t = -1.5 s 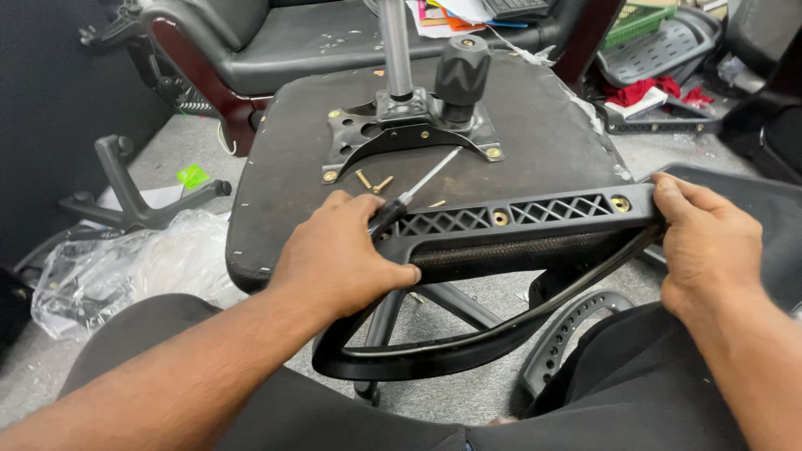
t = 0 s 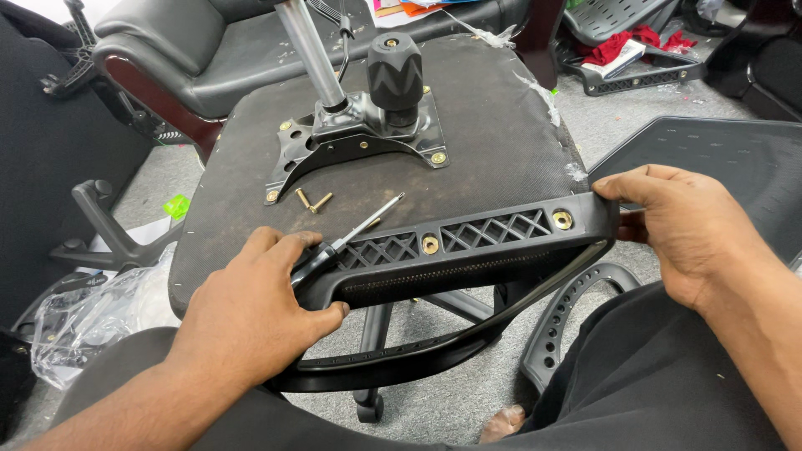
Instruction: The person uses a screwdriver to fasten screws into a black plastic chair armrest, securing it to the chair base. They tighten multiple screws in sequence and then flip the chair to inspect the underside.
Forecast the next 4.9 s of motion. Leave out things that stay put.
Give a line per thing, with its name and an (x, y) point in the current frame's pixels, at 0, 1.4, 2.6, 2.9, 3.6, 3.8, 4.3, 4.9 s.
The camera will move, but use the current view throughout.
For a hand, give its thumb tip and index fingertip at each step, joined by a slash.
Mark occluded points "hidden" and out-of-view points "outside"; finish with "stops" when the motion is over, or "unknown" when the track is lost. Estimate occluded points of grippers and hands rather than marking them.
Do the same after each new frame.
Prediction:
black-handled screwdriver: (336, 247) (321, 244) (321, 242) (316, 235) (309, 242) (327, 230) (335, 230) (336, 230)
left hand: (339, 311)/(308, 239) (346, 303)/(287, 251) (335, 297)/(293, 246) (335, 299)/(292, 244) (322, 312)/(293, 268) (341, 297)/(302, 248) (341, 289)/(302, 233) (344, 289)/(302, 233)
right hand: (603, 180)/(599, 193) (577, 275)/(576, 204) (577, 268)/(600, 165) (577, 261)/(599, 187) (581, 265)/(589, 198) (586, 247)/(590, 190) (587, 247)/(598, 191) (588, 249)/(597, 194)

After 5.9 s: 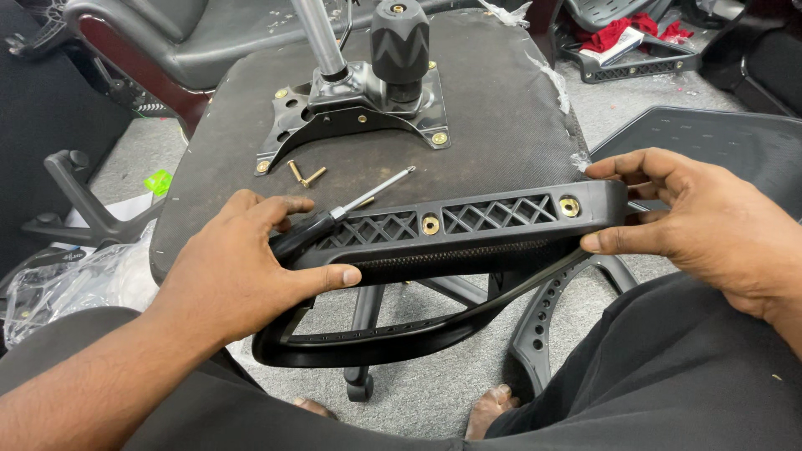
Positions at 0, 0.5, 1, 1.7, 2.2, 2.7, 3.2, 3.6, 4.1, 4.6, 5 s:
black-handled screwdriver: (336, 214) (316, 188) (333, 222) (315, 227) (327, 241) (334, 252) (336, 262) (339, 264) (336, 261) (329, 236) (335, 245)
left hand: (351, 281)/(303, 211) (318, 226)/(296, 208) (341, 289)/(280, 241) (320, 306)/(278, 248) (329, 293)/(278, 264) (329, 300)/(283, 276) (322, 296)/(283, 286) (322, 296)/(284, 287) (322, 293)/(280, 280) (321, 273)/(273, 274) (325, 279)/(277, 278)
right hand: (588, 245)/(593, 181) (588, 247)/(592, 181) (584, 239)/(597, 178) (590, 234)/(605, 170) (586, 227)/(596, 168) (587, 230)/(600, 173) (585, 233)/(593, 178) (583, 233)/(593, 179) (583, 229)/(593, 172) (580, 227)/(600, 159) (573, 237)/(583, 180)

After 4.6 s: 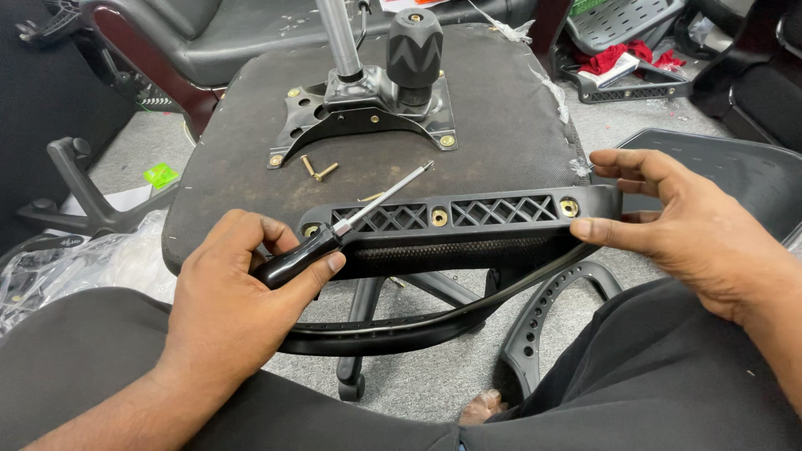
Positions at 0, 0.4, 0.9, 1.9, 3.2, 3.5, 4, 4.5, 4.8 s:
black-handled screwdriver: (341, 228) (345, 237) (345, 242) (386, 230) (618, 192) (639, 178) (680, 166) (632, 193) (618, 206)
brass screw: (370, 197) (370, 197) (370, 197) (370, 197) hidden (537, 136) (601, 149) (571, 199) (565, 199)
left hand: (332, 263)/(284, 262) (335, 270)/(288, 266) (334, 274)/(286, 269) (377, 267)/(326, 265) (370, 198)/(365, 188) (524, 123)/(528, 130) (578, 164)/(564, 134) (560, 230)/(541, 189) (560, 238)/(543, 187)
right hand: (580, 233)/(600, 171) (573, 242)/(584, 189) (569, 240)/(575, 184) (576, 231)/(590, 172) (556, 150)/(565, 144) (568, 151)/(585, 133) (620, 151)/(635, 136) (579, 187)/(587, 173) (573, 202)/(582, 181)

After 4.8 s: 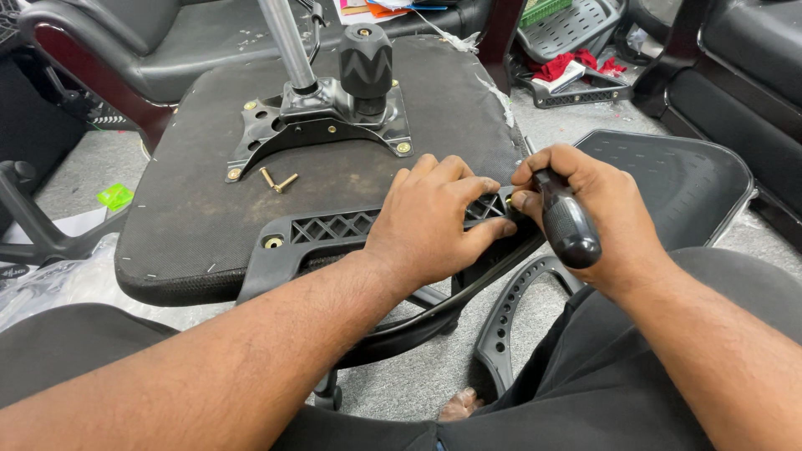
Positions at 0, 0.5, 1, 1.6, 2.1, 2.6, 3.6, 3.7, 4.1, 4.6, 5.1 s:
black plastic chair armrest: (382, 234) (384, 232) (382, 234) (377, 236) (378, 235) (380, 233) (367, 236) stops
black-handled screwdriver: (558, 204) (551, 200) (526, 202) (530, 195) (555, 192) (702, 121) (571, 81) (572, 79) (565, 78) (552, 77) (565, 72)
left hand: (508, 237)/(491, 189) (506, 238)/(491, 190) (501, 228)/(490, 188) (498, 228)/(488, 190) (505, 233)/(488, 191) (518, 214)/(513, 185) (515, 205)/(509, 193) (515, 205)/(509, 193) (515, 207)/(508, 193) (518, 213)/(505, 197) (509, 201)/(504, 192)
right hand: (518, 203)/(524, 182) (510, 198)/(528, 178) (508, 199)/(519, 180) (499, 194)/(522, 172) (529, 167)/(538, 161) (675, 68)/(648, 97) (569, 73)/(583, 37) (569, 73)/(585, 37) (562, 73)/(575, 36) (510, 94)/(562, 59) (523, 111)/(537, 59)

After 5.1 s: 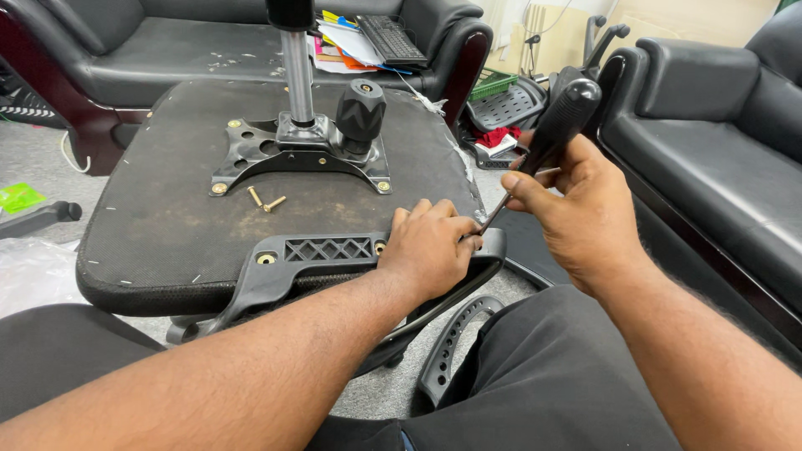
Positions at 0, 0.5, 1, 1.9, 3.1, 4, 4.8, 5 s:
black plastic chair armrest: (376, 258) (376, 259) (377, 259) (380, 253) (350, 265) (357, 265) stops
black-handled screwdriver: (536, 155) (533, 158) (541, 153) (540, 155) (512, 158) (532, 161) (517, 174) (508, 178)
brass screw: (476, 242) (475, 241) (474, 241) (477, 233) (462, 260) (467, 257) hidden hidden
left hand: (479, 244)/(474, 236) (478, 242)/(473, 235) (489, 268)/(470, 231) (489, 263)/(456, 231) (471, 291)/(447, 244) (474, 290)/(461, 234) (478, 249)/(469, 244) (474, 246)/(467, 243)
right hand: (505, 177)/(517, 142) (521, 173)/(516, 144) (518, 151)/(526, 133) (527, 158)/(525, 142) (492, 164)/(501, 116) (511, 149)/(521, 132) (482, 176)/(504, 156) (527, 174)/(594, 63)

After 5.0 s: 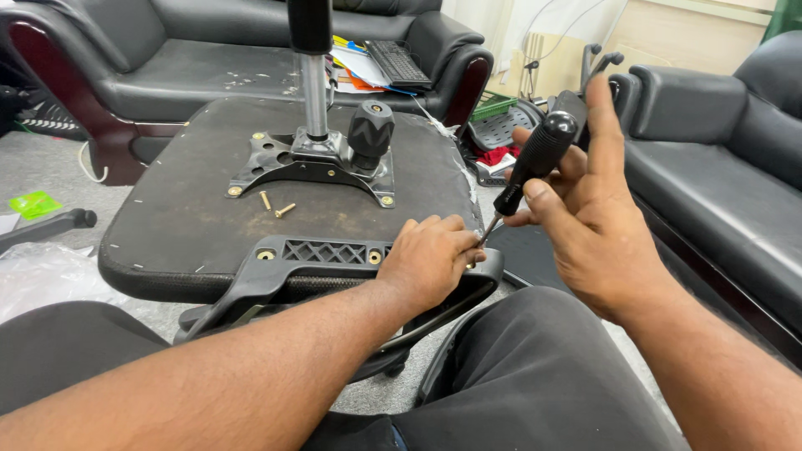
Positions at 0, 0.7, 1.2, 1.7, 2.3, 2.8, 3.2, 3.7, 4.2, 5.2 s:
black-handled screwdriver: (518, 188) (527, 184) (514, 186) (516, 186) (502, 190) (528, 188) (518, 184) (509, 179) (543, 161) (491, 251)
left hand: (481, 254)/(474, 251) (482, 251)/(482, 243) (482, 250)/(477, 246) (486, 288)/(466, 248) (482, 285)/(465, 249) (483, 285)/(458, 250) (484, 288)/(469, 245) (484, 291)/(463, 248) (480, 292)/(462, 251) (481, 301)/(446, 258)
right hand: (535, 184)/(599, 86) (535, 147)/(560, 104) (537, 152)/(537, 103) (529, 176)/(544, 109) (519, 180)/(519, 111) (622, 90)/(563, 115) (579, 92)/(534, 106) (526, 116)/(529, 94) (601, 95)/(598, 60) (466, 265)/(485, 264)

